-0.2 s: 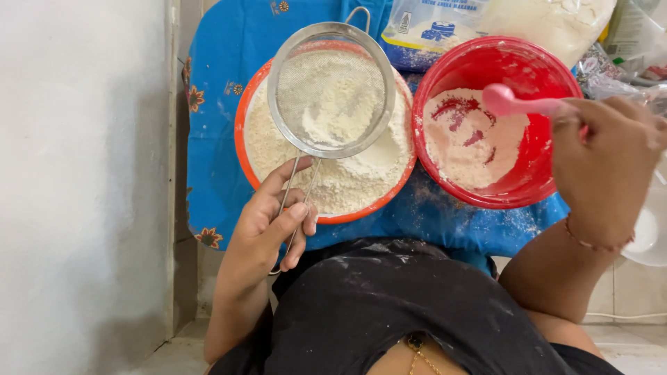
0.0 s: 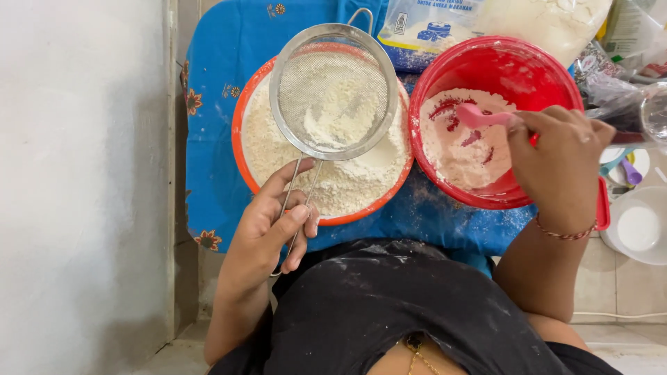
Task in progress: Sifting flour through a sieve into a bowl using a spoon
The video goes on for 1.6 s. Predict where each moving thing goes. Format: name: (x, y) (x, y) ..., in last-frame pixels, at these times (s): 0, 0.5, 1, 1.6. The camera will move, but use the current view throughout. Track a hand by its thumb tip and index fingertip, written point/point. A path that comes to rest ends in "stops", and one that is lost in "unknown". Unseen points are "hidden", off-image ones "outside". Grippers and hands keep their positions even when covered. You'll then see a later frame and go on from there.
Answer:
metal mesh sieve: (333, 93) (333, 94) (347, 101) (363, 108)
pink plastic spoon: (494, 119) (465, 151) (520, 120) (411, 110)
left hand: (302, 209)/(310, 160) (302, 210)/(310, 162) (311, 212)/(321, 165) (321, 213)/(334, 169)
right hand: (513, 119)/(513, 117) (486, 150)/(482, 157) (590, 101)/(563, 111) (443, 143)/(448, 122)

